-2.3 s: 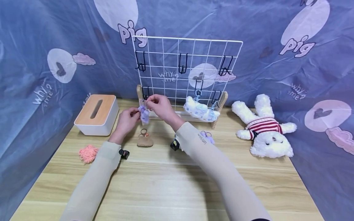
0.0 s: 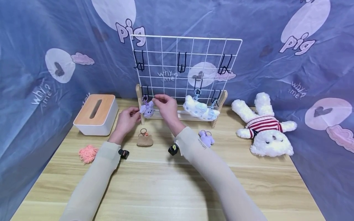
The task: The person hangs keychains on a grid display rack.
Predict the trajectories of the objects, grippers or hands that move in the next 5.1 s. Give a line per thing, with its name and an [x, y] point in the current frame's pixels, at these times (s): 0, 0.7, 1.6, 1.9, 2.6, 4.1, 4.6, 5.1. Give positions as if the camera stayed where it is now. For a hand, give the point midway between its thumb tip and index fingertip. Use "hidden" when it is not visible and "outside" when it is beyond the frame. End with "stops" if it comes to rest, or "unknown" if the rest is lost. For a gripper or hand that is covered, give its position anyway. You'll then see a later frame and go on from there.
right hand: [156, 98] [159, 103] [174, 113] [190, 116] [218, 121] [214, 134] stops

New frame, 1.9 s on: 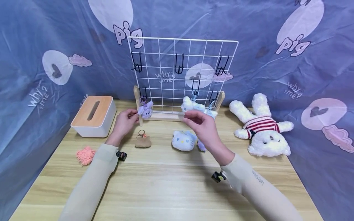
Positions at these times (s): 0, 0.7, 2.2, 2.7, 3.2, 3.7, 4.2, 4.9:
purple plush bunny keychain: [201, 146] [201, 146] [201, 146] [205, 143] [206, 144] [207, 140] [211, 137] [219, 124]
right hand: [187, 117] [216, 122] [212, 135] [211, 136] [213, 135] [216, 128] [218, 125] [229, 108]

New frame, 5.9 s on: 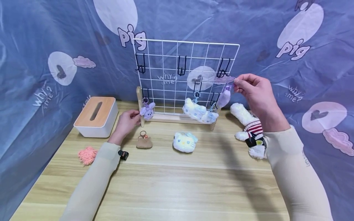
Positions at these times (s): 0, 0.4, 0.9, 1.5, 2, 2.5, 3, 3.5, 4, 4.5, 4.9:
purple plush bunny keychain: [224, 98] [221, 94] [219, 93] [219, 91] [219, 91] stops
right hand: [239, 80] [238, 75] [234, 74] [232, 74] [232, 74] [233, 75] [234, 79] [225, 98] [211, 114] [203, 121] [197, 126]

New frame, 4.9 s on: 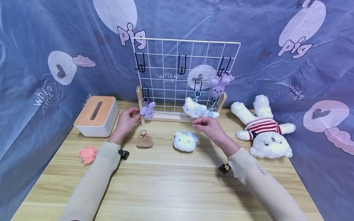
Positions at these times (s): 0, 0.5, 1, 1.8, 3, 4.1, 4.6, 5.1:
right hand: [197, 125] [193, 127] [190, 129] [188, 133] [189, 134] [190, 134] [188, 131] [187, 130]

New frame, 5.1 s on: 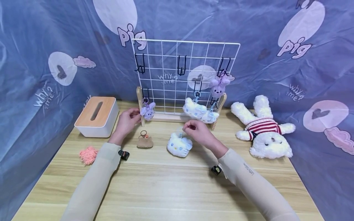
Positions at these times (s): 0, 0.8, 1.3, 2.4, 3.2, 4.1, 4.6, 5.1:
white plush cat-face keychain: [179, 145] [178, 134] [178, 121] [179, 94] [180, 91] stops
right hand: [187, 130] [185, 121] [186, 106] [189, 74] [189, 70] [190, 68] [189, 71] [182, 79]

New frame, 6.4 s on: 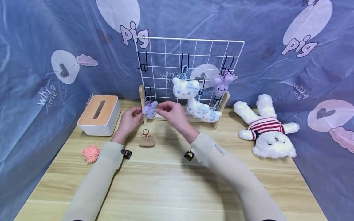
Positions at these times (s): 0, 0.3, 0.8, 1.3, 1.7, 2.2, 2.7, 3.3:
right hand: [160, 109] [156, 116] [148, 124] [147, 130] [147, 132] [148, 134] [148, 134] [148, 130]

